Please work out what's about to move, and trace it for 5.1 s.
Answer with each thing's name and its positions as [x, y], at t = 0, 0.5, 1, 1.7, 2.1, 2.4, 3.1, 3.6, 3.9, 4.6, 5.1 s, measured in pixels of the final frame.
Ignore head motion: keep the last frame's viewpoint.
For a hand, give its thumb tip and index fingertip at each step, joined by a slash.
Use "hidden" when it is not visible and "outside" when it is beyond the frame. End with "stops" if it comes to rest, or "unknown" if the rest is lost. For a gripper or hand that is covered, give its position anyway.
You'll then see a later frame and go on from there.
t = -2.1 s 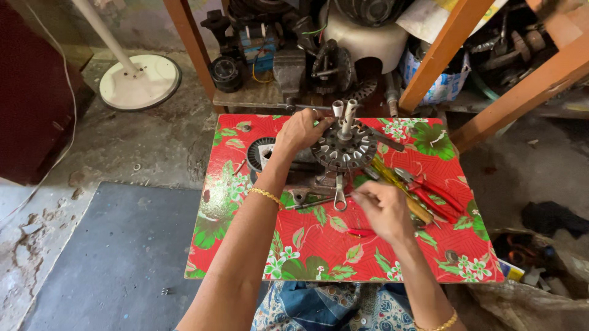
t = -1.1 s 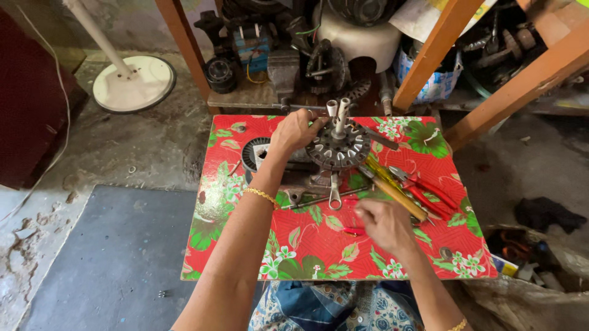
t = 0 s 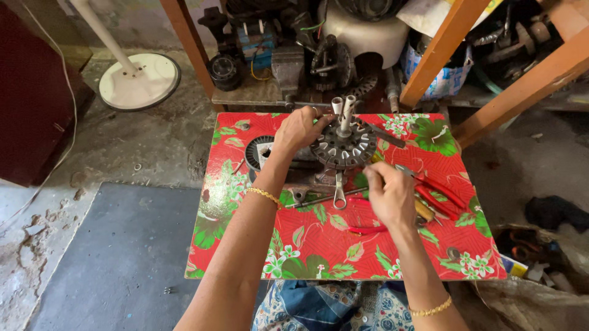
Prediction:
left hand: [331, 117]/[324, 115] [332, 117]/[321, 120] [331, 118]/[321, 120] [332, 116]/[322, 118] [332, 117]/[320, 118] [333, 118]/[323, 120] [332, 117]/[320, 117] [331, 119]/[320, 124] [330, 119]/[319, 124] [331, 119]/[317, 127] [323, 105]/[316, 105]
right hand: [368, 173]/[365, 172] [341, 188]/[339, 187] [351, 202]/[353, 203] [347, 187]/[343, 184] [369, 190]/[366, 186] [394, 171]/[389, 170] [425, 175]/[419, 174] [369, 177]/[377, 145] [360, 160]/[360, 156] [489, 118]/[491, 121] [380, 169]/[380, 171]

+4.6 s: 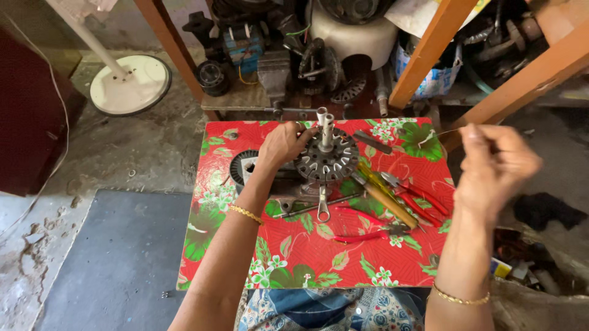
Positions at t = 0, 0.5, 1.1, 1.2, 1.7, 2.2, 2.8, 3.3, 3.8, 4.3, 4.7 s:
spool of copper wire: [245, 169] [245, 169] [245, 169] [245, 169] [245, 169] [245, 169] [245, 169] [245, 169] [261, 174] [277, 168] [323, 185]
left hand: [316, 131]/[304, 138] [306, 119]/[299, 118] [374, 193]/[357, 160] [371, 201]/[352, 165] [357, 193]/[354, 171] [337, 194]/[345, 172] [336, 192]/[332, 174] [312, 193]/[319, 171] [291, 186]/[270, 146] [277, 186]/[254, 144] [302, 199]/[293, 159]
right hand: [470, 134]/[471, 137] [368, 179]/[369, 180] [372, 179]/[375, 180] [372, 179]/[377, 180] [373, 180]/[379, 181] [372, 180]/[378, 181] [373, 181]/[379, 181] [372, 180]/[377, 181] [363, 185]/[366, 184] [348, 202]/[357, 176] [320, 214]/[310, 208]

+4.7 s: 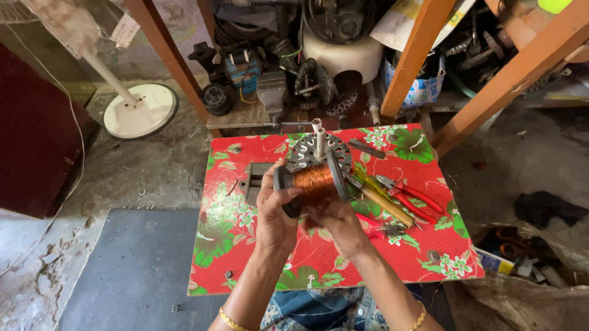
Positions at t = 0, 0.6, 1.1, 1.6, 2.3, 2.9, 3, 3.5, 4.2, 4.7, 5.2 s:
spool of copper wire: [312, 183] [329, 216] [323, 231] [308, 187] [317, 228] [300, 178] [303, 182] [302, 181] [321, 224] [296, 180] [263, 186]
left hand: [290, 192]/[282, 159] [312, 227]/[312, 177] [301, 231]/[313, 181] [297, 208]/[296, 166] [296, 228]/[307, 184] [288, 196]/[278, 156] [291, 200]/[279, 158] [292, 197]/[278, 160] [300, 229]/[309, 186] [292, 196]/[268, 161] [276, 190]/[258, 162]
right hand: [310, 208]/[301, 205] [354, 185]/[350, 186] [344, 185]/[338, 183] [315, 212]/[322, 213] [343, 181]/[342, 185] [314, 217]/[311, 216] [321, 218]/[320, 221] [314, 219]/[317, 223] [338, 177]/[337, 178] [314, 212]/[310, 215] [287, 205]/[287, 206]

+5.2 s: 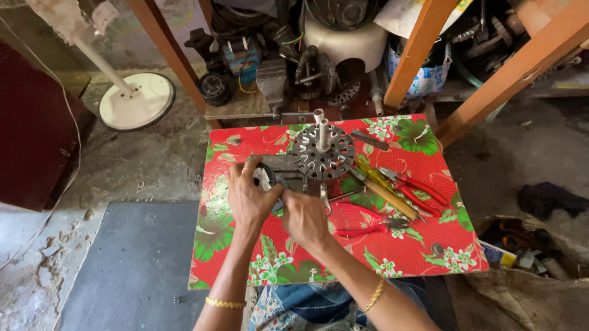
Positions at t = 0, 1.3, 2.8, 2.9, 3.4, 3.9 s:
spool of copper wire: [264, 182] [267, 163] [258, 164] stops
left hand: [277, 186]/[258, 157] [242, 144]/[245, 133] [239, 166]/[247, 164] [239, 165]/[247, 163] [219, 144]/[220, 145] [328, 157]/[323, 128]
right hand: [289, 201]/[288, 202] [278, 187]/[283, 194] [331, 171]/[332, 165] [332, 170]/[333, 164] [330, 177]/[329, 162] [326, 186]/[331, 165]

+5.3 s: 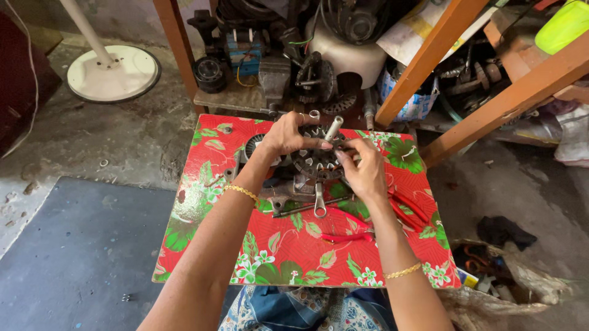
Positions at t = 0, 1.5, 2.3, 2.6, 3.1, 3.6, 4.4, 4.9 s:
right hand: [337, 157]/[344, 148] [339, 152]/[346, 152] [327, 144]/[324, 133] [338, 137]/[331, 133] [352, 113]/[349, 115] [356, 126]/[350, 134] [359, 111]/[352, 126] [399, 114]/[388, 121]

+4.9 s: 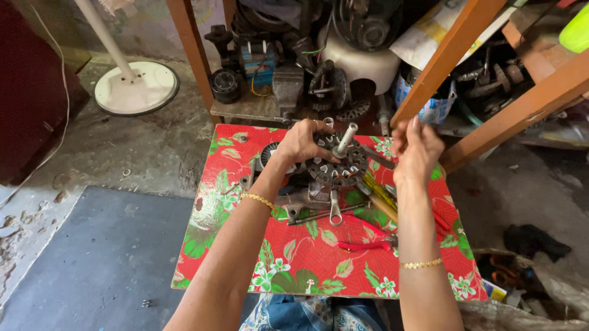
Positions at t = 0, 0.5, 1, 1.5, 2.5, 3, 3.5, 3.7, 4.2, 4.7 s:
left hand: [333, 163]/[331, 132] [334, 162]/[331, 130] [333, 162]/[331, 131] [333, 163]/[330, 132] [334, 162]/[330, 131] [334, 162]/[330, 131] [333, 162]/[332, 133] [336, 162]/[332, 133] [336, 162]/[336, 130] [340, 146]/[336, 136]
right hand: [413, 119]/[402, 127] [355, 164]/[355, 158] [345, 165]/[351, 161] [349, 163]/[355, 163] [366, 159]/[368, 159] [350, 172]/[355, 170] [348, 160]/[353, 160] [358, 146]/[362, 149] [372, 154]/[360, 159] [367, 135]/[363, 139]

